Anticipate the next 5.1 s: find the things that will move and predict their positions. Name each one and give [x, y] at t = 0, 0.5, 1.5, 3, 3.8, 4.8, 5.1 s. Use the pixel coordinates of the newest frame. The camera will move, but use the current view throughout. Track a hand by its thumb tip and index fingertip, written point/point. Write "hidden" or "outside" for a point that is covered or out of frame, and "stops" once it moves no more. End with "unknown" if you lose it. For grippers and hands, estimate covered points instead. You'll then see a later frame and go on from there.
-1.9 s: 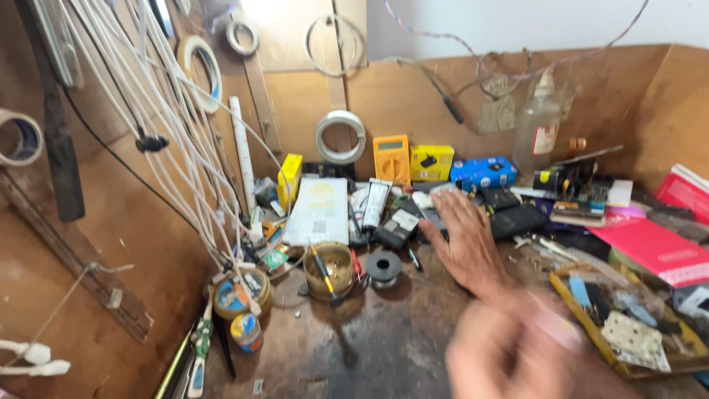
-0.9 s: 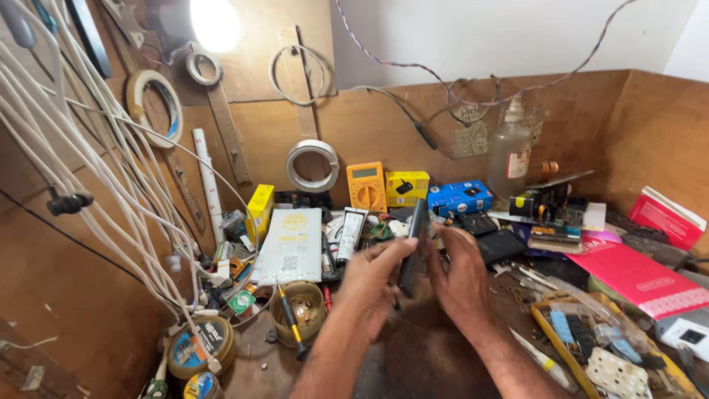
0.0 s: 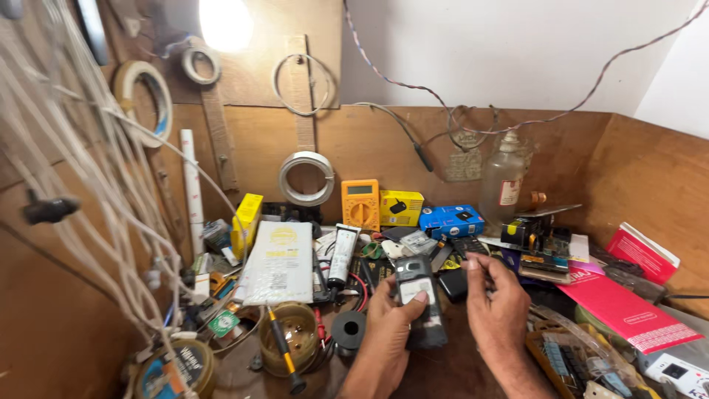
black keypad mobile phone: [419, 300] [426, 325] [424, 316] [418, 306] [420, 305] [416, 301] [416, 301]
thin metal pry tool with white and yellow handle: hidden hidden [492, 348] [455, 314] [461, 306] [460, 315] [461, 316]
left hand: [423, 292]/[412, 272] [396, 284]/[414, 270] [419, 310]/[396, 283] [417, 303]/[395, 271] [413, 299]/[394, 270] stops
right hand: [472, 262]/[471, 255] [456, 279]/[456, 279] [465, 315]/[476, 313] [443, 304]/[445, 290] [444, 301]/[443, 293] [443, 309]/[445, 295] [442, 309]/[444, 295]

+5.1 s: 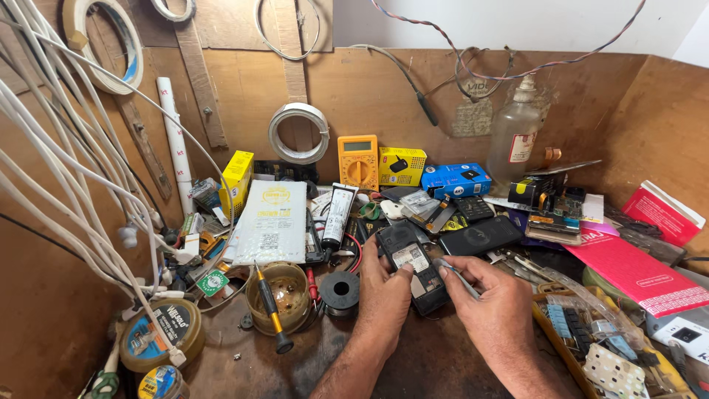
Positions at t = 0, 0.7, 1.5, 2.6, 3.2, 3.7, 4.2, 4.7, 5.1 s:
black keypad mobile phone: [415, 266] [415, 270] [416, 273] [415, 270] [413, 270] [427, 278] [454, 286] [453, 259] [430, 274]
thin metal pry tool with white and yellow handle: [464, 282] [457, 294] [463, 279] [460, 294] [465, 305] [490, 282] [504, 271] [506, 287] [511, 265]
left hand: [409, 266]/[389, 230] [410, 268]/[392, 237] [420, 279]/[400, 243] [419, 279]/[398, 246] [413, 274]/[400, 249] [436, 288]/[418, 244] [435, 270]/[439, 268] [419, 251]/[424, 244] [411, 263]/[412, 252]
right hand: [444, 274]/[446, 260] [445, 276]/[442, 274] [454, 279]/[454, 267] [447, 283]/[450, 268] [448, 280]/[444, 273] [489, 254]/[486, 261] [480, 260]/[483, 279] [484, 258]/[474, 274] [505, 251]/[482, 265]

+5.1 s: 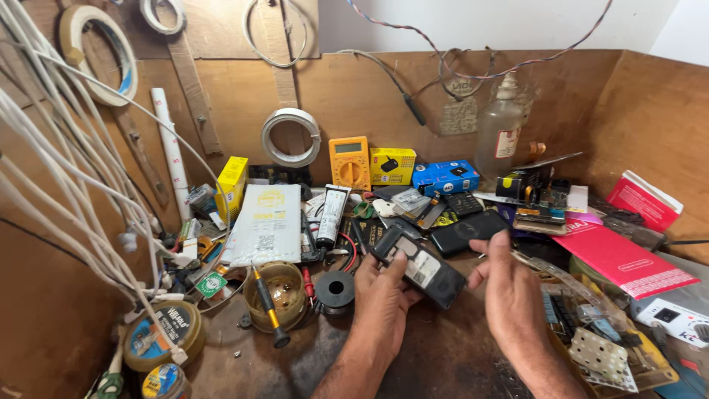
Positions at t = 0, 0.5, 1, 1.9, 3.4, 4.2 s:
black keypad mobile phone: [420, 266] [421, 276] [422, 277] [422, 280] [422, 278] [427, 284]
thin metal pry tool with white and yellow handle: [496, 254] [468, 276] [469, 277] [460, 269] hidden [460, 276]
left hand: [401, 256]/[402, 246] [418, 278]/[391, 235] [420, 279]/[395, 236] [416, 280]/[394, 241] [417, 274]/[400, 240] [414, 269]/[401, 239]
right hand: [490, 241]/[470, 255] [447, 268]/[450, 252] [447, 272]/[450, 254] [440, 266]/[442, 254] [432, 259]/[433, 246] [449, 256]/[448, 250]

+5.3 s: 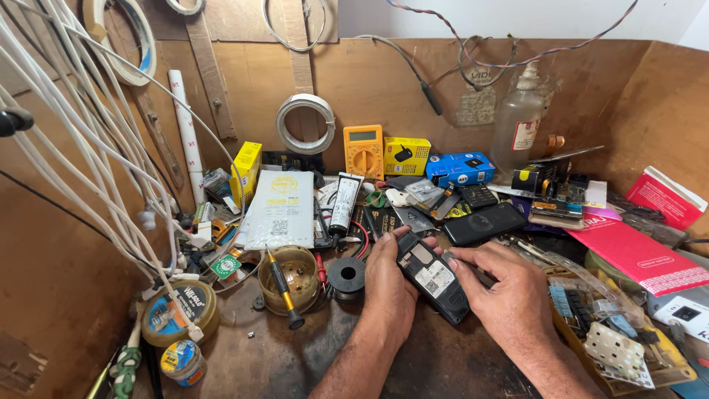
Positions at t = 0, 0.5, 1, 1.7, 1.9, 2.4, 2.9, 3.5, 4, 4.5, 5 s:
black keypad mobile phone: [434, 277] [432, 275] [425, 250] [401, 241] [402, 242] [412, 260] [433, 284] [434, 283] [435, 268] stops
thin metal pry tool with white and yellow handle: [474, 269] [469, 275] [485, 244] [476, 273] [478, 264] [509, 258] [486, 255] [483, 254] [481, 256] [465, 256] [462, 257]
left hand: [385, 234]/[408, 228] [384, 234]/[407, 227] [366, 215]/[393, 204] [341, 210]/[363, 198] [341, 210]/[365, 199] [384, 213]/[389, 210] [414, 231]/[419, 230] [394, 223]/[415, 231] [392, 214]/[418, 215] [386, 215]/[418, 222] [389, 217]/[422, 223]
right hand: [452, 264]/[455, 251] [451, 268]/[451, 255] [483, 240]/[486, 239] [437, 296]/[459, 261] [442, 282]/[466, 256] [482, 236]/[494, 250] [470, 248]/[468, 236] [461, 247]/[463, 234] [460, 245]/[464, 232] [443, 248]/[444, 231] [439, 249]/[440, 233]

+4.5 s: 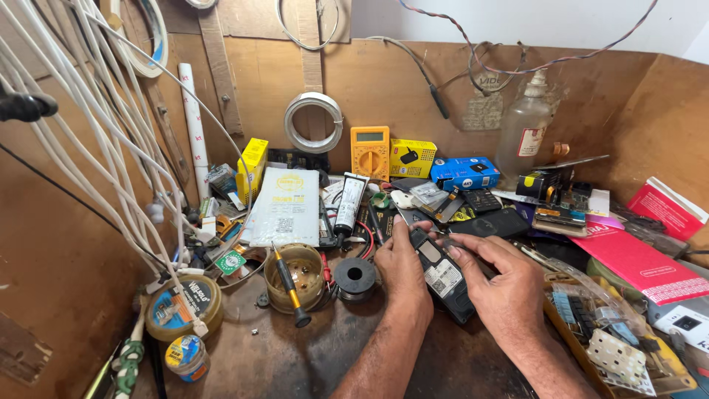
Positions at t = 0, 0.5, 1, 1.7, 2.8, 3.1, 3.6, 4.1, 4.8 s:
thin metal pry tool with white and yellow handle: [476, 260] [473, 261] [474, 269] [475, 278] [480, 274] [477, 273] [481, 279] stops
left hand: [396, 217]/[428, 225] [399, 219]/[431, 227] [398, 222]/[430, 226] [394, 220]/[430, 229] [390, 219]/[426, 225] [390, 219]/[425, 224] [389, 221]/[424, 225] [385, 223]/[420, 226] [381, 221]/[417, 224]
right hand: [454, 252]/[455, 235] [451, 253]/[452, 237] [447, 256]/[447, 243] [452, 253]/[448, 248] [463, 263]/[461, 255] [461, 269]/[462, 256] [462, 267]/[463, 254] [451, 267]/[451, 259] [453, 260]/[452, 258]

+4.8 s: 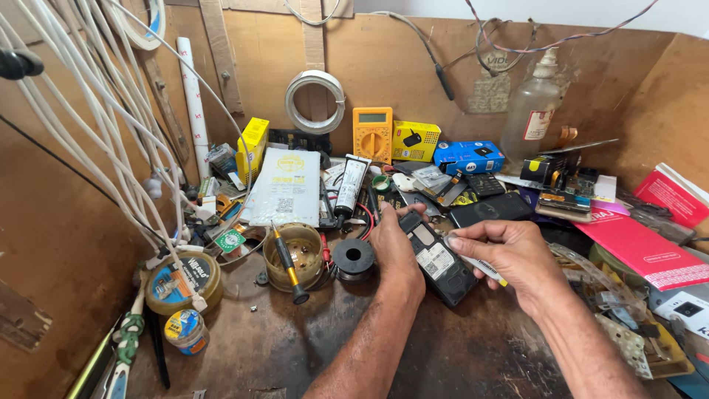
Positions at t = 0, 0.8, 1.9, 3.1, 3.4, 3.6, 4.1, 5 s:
black keypad mobile phone: [436, 259] [438, 261] [426, 245] [441, 263] [437, 257] [440, 254] [437, 228] [430, 225]
thin metal pry tool with white and yellow handle: [482, 265] [463, 236] hidden [484, 254] [498, 282] [496, 280] [504, 242] [494, 251]
left hand: [382, 203]/[419, 208] [389, 204]/[421, 208] [390, 208]/[423, 208] [385, 205]/[420, 210] [378, 202]/[413, 206] [380, 200]/[413, 202] [435, 225]/[444, 217] [429, 226]/[430, 215]
right hand: [455, 244]/[454, 242] [451, 232]/[451, 221] [435, 228]/[434, 218] [469, 227]/[466, 226] [463, 248]/[466, 258] [465, 256]/[464, 261] [495, 232]/[490, 224] [473, 243]/[475, 228]

